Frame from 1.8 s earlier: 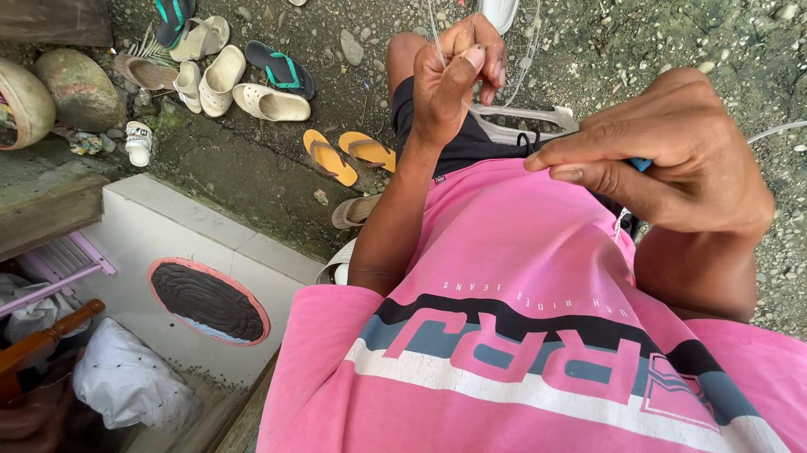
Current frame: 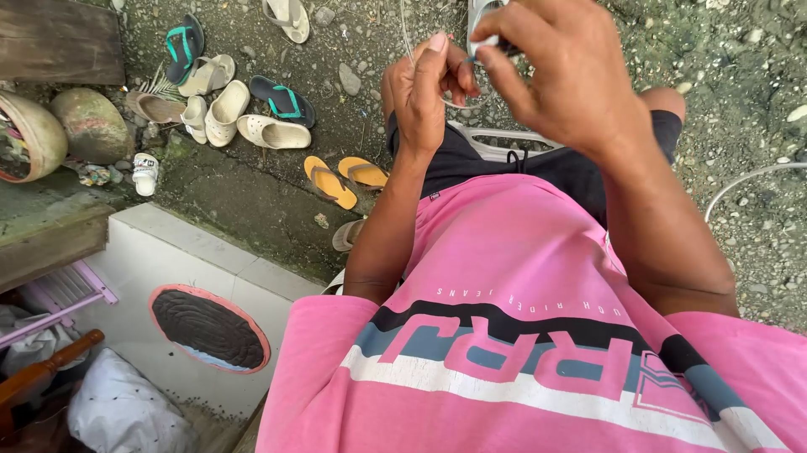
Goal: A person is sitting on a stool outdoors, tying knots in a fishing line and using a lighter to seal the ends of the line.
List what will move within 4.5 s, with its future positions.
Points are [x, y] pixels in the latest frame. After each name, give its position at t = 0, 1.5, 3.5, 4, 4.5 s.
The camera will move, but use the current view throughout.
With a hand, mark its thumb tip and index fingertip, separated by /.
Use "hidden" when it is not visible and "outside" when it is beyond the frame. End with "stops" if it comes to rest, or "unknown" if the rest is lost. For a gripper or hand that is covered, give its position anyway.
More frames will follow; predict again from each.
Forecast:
clear fishing line loop: [409, 48] [410, 63] [417, 50] [400, 57] [393, 62]
blue netting needle: [502, 48] [592, 49] hidden hidden hidden
left hand: [439, 40]/[469, 79] [446, 53]/[442, 79] [448, 63]/[460, 85] [428, 83]/[439, 85] [429, 104]/[437, 89]
right hand: [485, 34]/[485, 28] [519, 105]/[507, 101] unknown

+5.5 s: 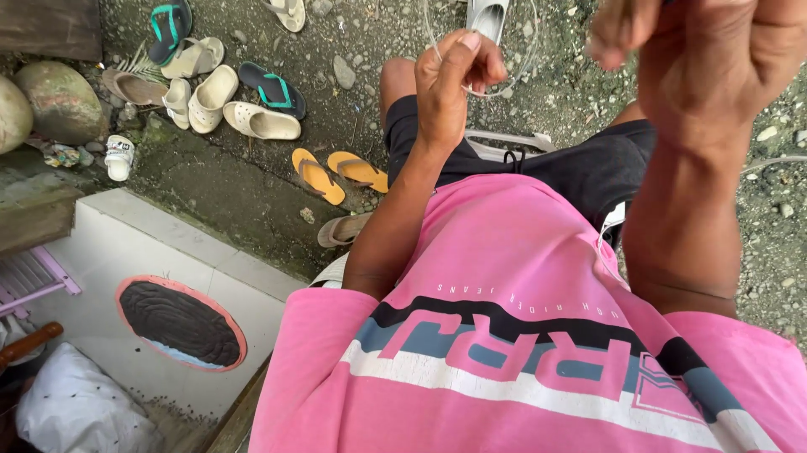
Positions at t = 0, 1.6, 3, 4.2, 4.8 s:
blue netting needle: hidden [547, 30] [533, 42] [514, 28] hidden
left hand: [472, 42]/[498, 72] [455, 43]/[493, 87] [474, 35]/[510, 92] [478, 34]/[503, 67] [463, 38]/[499, 75]
right hand: outside [522, 25]/[532, 23] [511, 38]/[516, 45] [481, 27]/[483, 20] [514, 77]/[562, 29]

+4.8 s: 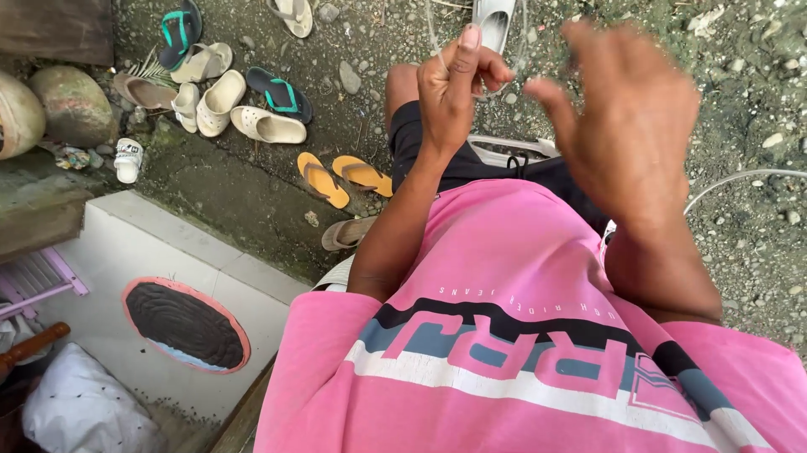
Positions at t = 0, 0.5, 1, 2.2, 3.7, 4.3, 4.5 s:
clear fishing line loop: [436, 45] [433, 56] [451, 50] [453, 54] [454, 51] [473, 43] [481, 40]
blue netting needle: hidden hidden [553, 59] [550, 54] [509, 245] [539, 54] [560, 58]
left hand: [470, 40]/[505, 78] [468, 65]/[501, 85] [481, 63]/[488, 96] [489, 71]/[497, 101] [502, 56]/[516, 87] [513, 41]/[524, 88] [520, 36]/[528, 89]
right hand: [520, 80]/[569, 33] [605, 65]/[594, 49] [547, 44]/[541, 44] [544, 49]/[543, 21] [511, 248]/[470, 259] [548, 48]/[548, 55] [559, 54]/[558, 51]

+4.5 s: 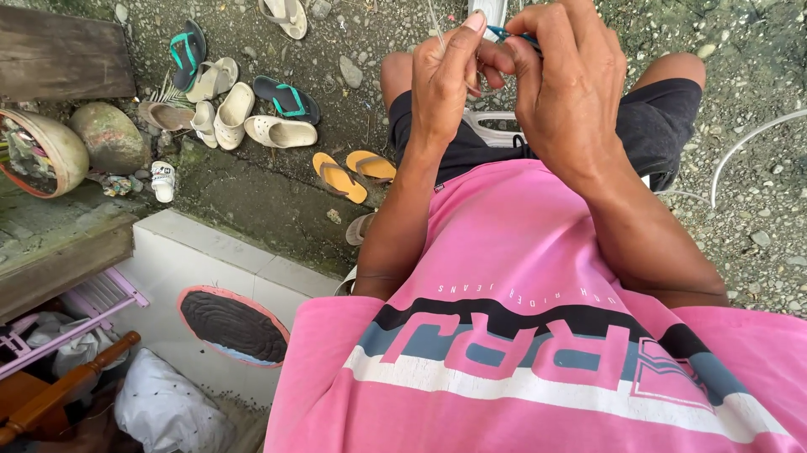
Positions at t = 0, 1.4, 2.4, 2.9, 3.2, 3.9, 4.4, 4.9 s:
clear fishing line loop: [438, 31] [430, 52] [406, 64] [408, 60] [411, 59] [417, 54] [431, 62] [429, 55]
blue netting needle: [523, 38] [636, 48] hidden hidden hidden hidden [519, 54] [500, 46]
left hand: [477, 22]/[498, 74] [466, 53]/[507, 65] [449, 60]/[488, 81] [444, 50]/[485, 80] [446, 46]/[479, 83] [452, 51]/[468, 73] [469, 74]/[470, 83] [479, 87]/[469, 82]
right hand: [523, 34]/[520, 31] [616, 66]/[604, 43] [497, 145]/[480, 122] unknown

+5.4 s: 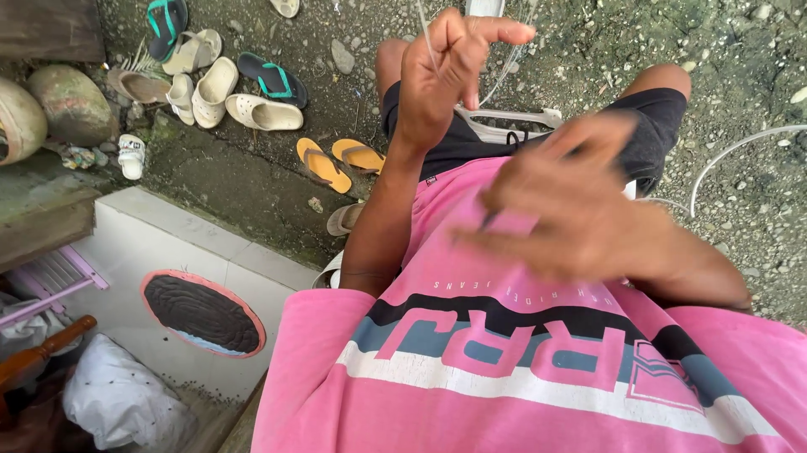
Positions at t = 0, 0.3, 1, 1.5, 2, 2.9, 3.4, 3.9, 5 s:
clear fishing line loop: [429, 44] [424, 32] [433, 35] [449, 35] [451, 36] [456, 24] [473, 11] [454, 26] [448, 37]
blue netting needle: [492, 216] [527, 198] [623, 148] [572, 149] [586, 183] [517, 34] [539, 10] [602, 74] outside
left hand: [478, 42]/[470, 79] [456, 18]/[508, 65] [486, 61]/[456, 66] [487, 50]/[468, 65] [494, 51]/[468, 70] [491, 14]/[506, 58] [508, 12]/[507, 55] [485, 20]/[539, 28] [513, 51]/[466, 42]
right hand: [486, 225]/[447, 233] [528, 12]/[526, 16] [636, 145]/[603, 141] [521, 108]/[517, 106] [528, 156]/[516, 129] [523, 31]/[527, 26] [529, 11]/outside [560, 90]/[598, 41] outside

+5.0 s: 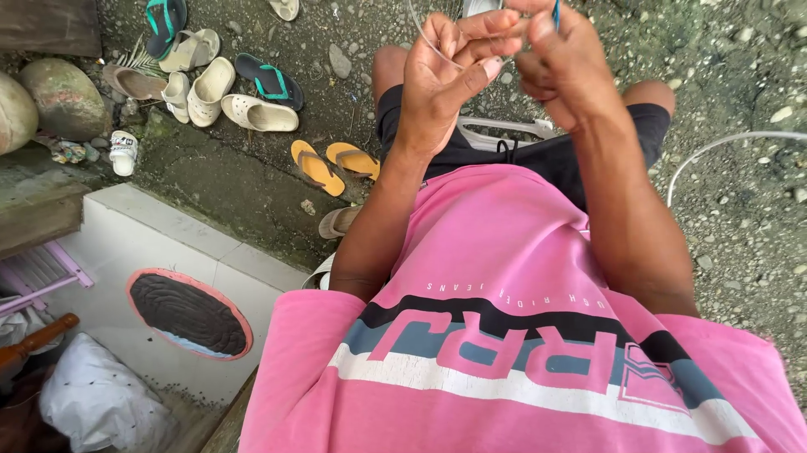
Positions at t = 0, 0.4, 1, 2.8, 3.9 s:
clear fishing line loop: [435, 50] [472, 72] [514, 94] [450, 84] [411, 76]
blue netting needle: [555, 19] [593, 57] [599, 67] [472, 256] [488, 34]
left hand: [496, 66]/[452, 55] [518, 66]/[473, 56] [505, 79]/[477, 75] [472, 82]/[448, 76] [449, 71]/[424, 75]
right hand: [538, 16]/[514, 10] [567, 45]/[579, 42] [570, 56]/[581, 53] [430, 300]/[416, 302] [498, 37]/[487, 38]

